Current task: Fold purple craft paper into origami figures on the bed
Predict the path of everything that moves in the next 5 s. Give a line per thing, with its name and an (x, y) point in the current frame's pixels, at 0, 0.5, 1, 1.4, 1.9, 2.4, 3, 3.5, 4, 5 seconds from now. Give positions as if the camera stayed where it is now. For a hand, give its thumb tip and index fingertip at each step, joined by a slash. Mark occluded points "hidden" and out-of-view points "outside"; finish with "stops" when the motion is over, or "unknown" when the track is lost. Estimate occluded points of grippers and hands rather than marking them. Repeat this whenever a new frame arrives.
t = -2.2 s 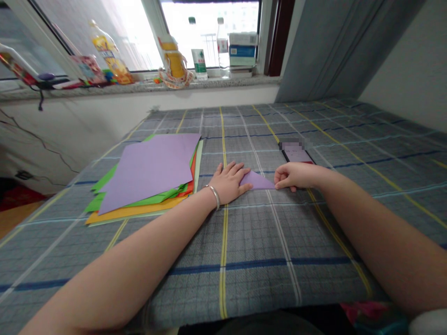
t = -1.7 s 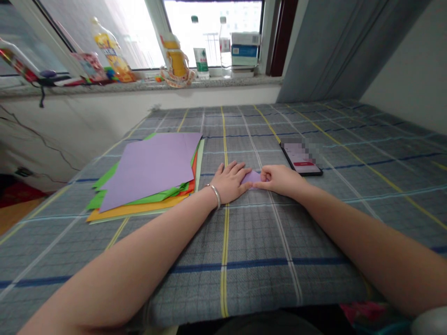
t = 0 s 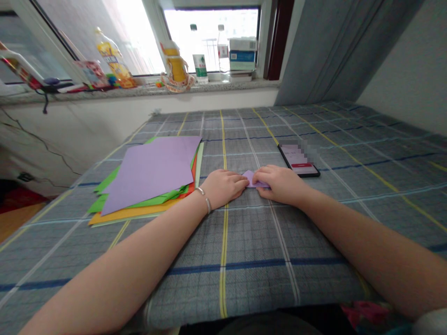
folded purple origami paper: (251, 180) (251, 176) (251, 173) (250, 169) (249, 169) (250, 176) (250, 175) (252, 172) (252, 171) (243, 155)
left hand: (244, 188)/(247, 184) (249, 181)/(248, 180) (242, 175)/(241, 175) (238, 171)/(236, 172) (241, 175)/(238, 175) (248, 180)/(246, 180) (244, 179)/(240, 179) (245, 177)/(234, 175) (243, 175)/(232, 173) (249, 174)/(245, 155)
right hand: (260, 188)/(254, 185) (255, 179)/(255, 182) (260, 176)/(261, 179) (267, 172)/(268, 174) (261, 175)/(261, 172) (252, 179)/(254, 182) (259, 176)/(260, 180) (263, 175)/(265, 177) (265, 174)/(268, 176) (251, 179)/(251, 172)

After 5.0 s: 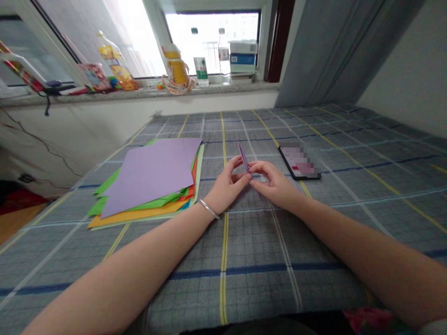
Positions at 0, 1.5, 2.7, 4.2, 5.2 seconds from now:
folded purple origami paper: (244, 158) (252, 175) (253, 179) (252, 183) (253, 183)
left hand: (250, 176)/(246, 158) (244, 183)/(252, 158) (245, 179)/(253, 164) (238, 185)/(251, 180) (249, 186)/(247, 184)
right hand: (251, 182)/(251, 175) (260, 175)/(252, 162) (259, 176)/(250, 163) (261, 186)/(253, 177) (251, 195)/(253, 176)

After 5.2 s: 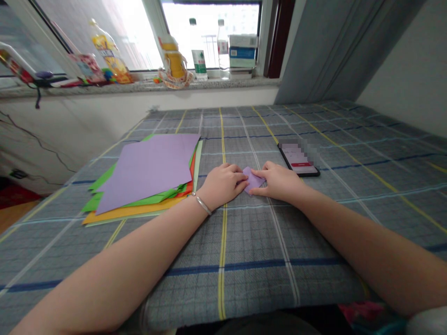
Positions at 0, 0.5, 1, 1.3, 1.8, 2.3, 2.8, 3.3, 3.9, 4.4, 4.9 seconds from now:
folded purple origami paper: (252, 180) (253, 179) (254, 180) (251, 178) (254, 170) (253, 160) (254, 159) (250, 164) (254, 165) (255, 171) (255, 173)
left hand: (248, 183)/(246, 180) (251, 183)/(251, 173) (251, 178)/(251, 172) (246, 179)/(245, 162) (252, 175)/(252, 176) (254, 174)/(252, 175) (249, 167)/(248, 174) (243, 159)/(239, 172) (244, 163)/(247, 160) (256, 171)/(252, 173) (253, 168)/(251, 172)
right hand: (249, 192)/(251, 173) (249, 190)/(262, 182) (248, 191)/(262, 179) (252, 185)/(263, 178) (256, 167)/(262, 164) (255, 171)/(256, 173) (254, 172)/(259, 176) (252, 177)/(258, 180) (257, 173)/(254, 170) (259, 173)/(257, 172) (265, 171)/(264, 171)

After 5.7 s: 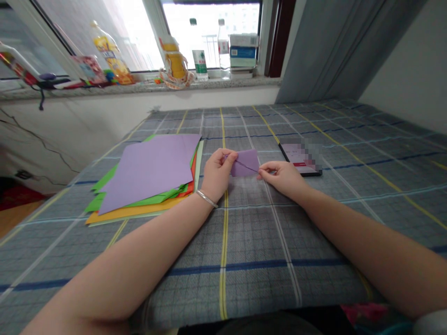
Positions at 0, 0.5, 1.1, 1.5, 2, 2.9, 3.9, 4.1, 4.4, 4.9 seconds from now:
folded purple origami paper: (245, 164) (251, 162) (252, 168) (253, 165) (253, 167) (255, 179) (256, 170) (256, 169) (259, 167) (264, 172)
left hand: (235, 152)/(235, 158) (243, 165)/(243, 166) (254, 169)/(253, 167) (251, 165)/(250, 165) (239, 157)/(241, 156) (242, 169)/(250, 169) (235, 166)/(233, 163) (240, 169)/(240, 163) (246, 174)/(253, 167) (251, 180)/(260, 174)
right hand: (259, 172)/(256, 175) (260, 170)/(257, 154) (257, 170)/(256, 170) (260, 167)/(258, 167) (264, 161)/(264, 161) (268, 167)/(264, 165) (272, 166)/(280, 169) (270, 169)/(276, 171) (266, 170)/(263, 164) (263, 173)/(266, 177)

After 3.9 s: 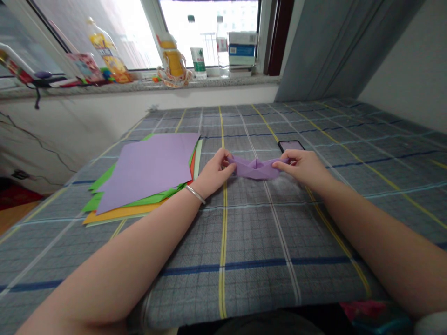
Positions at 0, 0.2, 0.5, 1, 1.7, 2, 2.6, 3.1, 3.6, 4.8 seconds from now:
folded purple origami paper: (255, 168) (255, 167) (258, 165) (263, 171) (256, 163) (251, 162) (254, 168) (253, 172) (252, 176) (253, 178)
left hand: (234, 165)/(232, 162) (239, 168)/(239, 162) (245, 173)/(252, 166) (250, 179)/(260, 173) (239, 170)/(240, 160) (235, 167)/(236, 153) (236, 163)/(228, 165) (233, 159)/(223, 170) (232, 166)/(224, 171) (250, 178)/(241, 177)
right hand: (271, 164)/(279, 168) (269, 168)/(275, 169) (266, 169)/(262, 163) (262, 172)/(265, 176) (267, 167)/(273, 165) (269, 172)/(271, 166) (273, 161)/(277, 166) (272, 160)/(281, 172) (270, 165)/(276, 174) (252, 179)/(260, 176)

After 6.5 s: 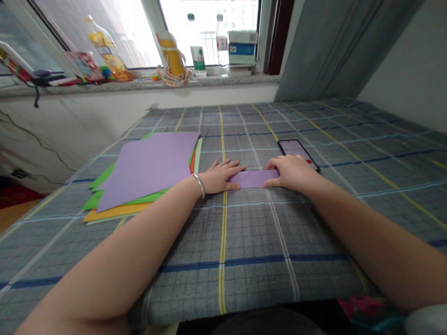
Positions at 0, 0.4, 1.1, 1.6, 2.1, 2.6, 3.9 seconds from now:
folded purple origami paper: (254, 179) (252, 179) (253, 179) (253, 178) (250, 167) stops
left hand: (241, 188)/(246, 168) (233, 185)/(242, 170) (234, 186)/(240, 172) (242, 190)/(241, 170) (236, 170)/(238, 157) (234, 170)/(237, 155) (232, 166)/(231, 164)
right hand: (264, 184)/(268, 171) (267, 183)/(270, 172) (267, 184)/(269, 171) (264, 179)/(270, 174) (264, 166)/(262, 165) (262, 177)/(272, 176) (264, 166)/(260, 159)

